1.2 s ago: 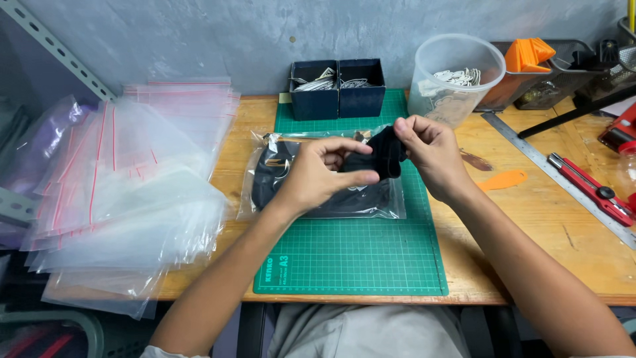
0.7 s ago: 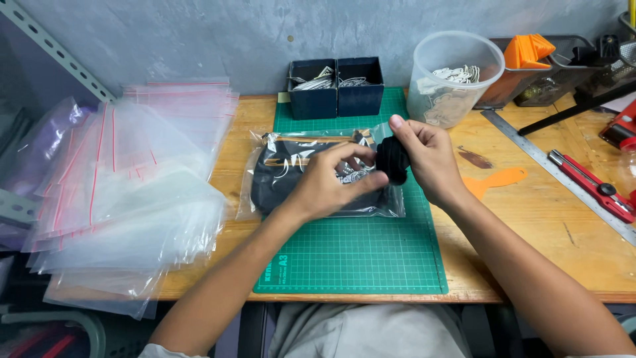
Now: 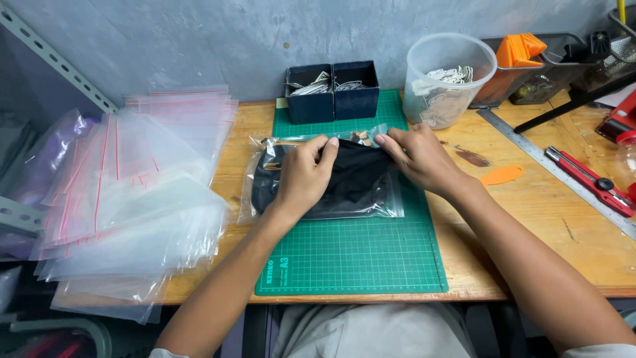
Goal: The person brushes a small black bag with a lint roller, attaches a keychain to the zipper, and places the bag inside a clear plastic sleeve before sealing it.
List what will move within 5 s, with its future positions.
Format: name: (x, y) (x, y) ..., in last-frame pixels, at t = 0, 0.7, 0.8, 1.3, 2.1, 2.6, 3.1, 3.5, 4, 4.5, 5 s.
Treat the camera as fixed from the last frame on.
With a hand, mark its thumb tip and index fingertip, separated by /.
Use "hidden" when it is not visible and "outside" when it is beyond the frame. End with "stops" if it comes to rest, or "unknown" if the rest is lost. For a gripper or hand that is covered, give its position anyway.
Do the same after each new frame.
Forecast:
black cloth: (356, 171) (368, 161) (369, 159) (349, 163) (272, 184) (355, 184) (372, 169) (405, 158) (437, 137) (459, 118) (327, 165)
black pouch in clear plastic sleeve: (322, 179) (322, 179) (322, 179) (312, 176) (323, 181) (323, 180) (335, 172) (338, 173) (339, 170) (359, 164) (370, 168)
small blue brush: hidden (413, 166) (415, 165) (464, 172) stops
left hand: (334, 138)/(326, 168) (374, 181)/(374, 150) (375, 184)/(373, 147) (360, 184)/(357, 146) (284, 202)/(258, 175) (368, 209)/(385, 180) (326, 178)/(324, 145) (335, 182)/(326, 149) (403, 183)/(399, 157) (311, 176)/(320, 184) (310, 197)/(299, 166)
right hand: (379, 138)/(400, 156) (416, 163)/(423, 165) (420, 159)/(424, 163) (373, 145)/(378, 151) (382, 145)/(382, 148) (385, 144)/(384, 142) (331, 207)/(333, 168) (373, 163)/(375, 133) (460, 100)/(440, 111) (484, 97)/(470, 94) (311, 207)/(310, 151)

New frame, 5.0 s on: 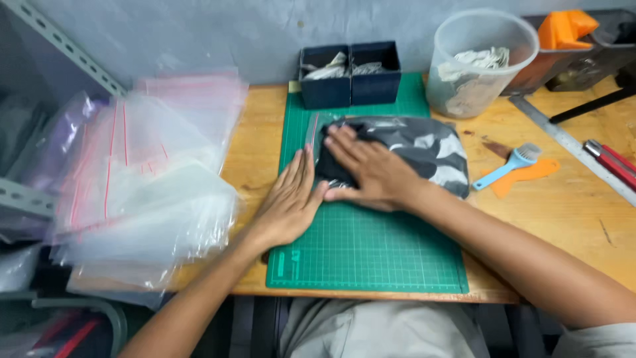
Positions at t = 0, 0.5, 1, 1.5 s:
black cloth: (343, 154) (396, 162) (413, 168) (437, 158)
black pouch in clear plastic sleeve: (390, 159) (366, 174) (363, 176) (357, 182)
left hand: (324, 187)/(313, 154) (366, 172)/(349, 132) (370, 188)/(349, 134) (333, 160)/(327, 128)
right hand: (325, 198)/(325, 138) (362, 200)/(364, 155) (399, 201)/(405, 158) (438, 143)/(444, 132)

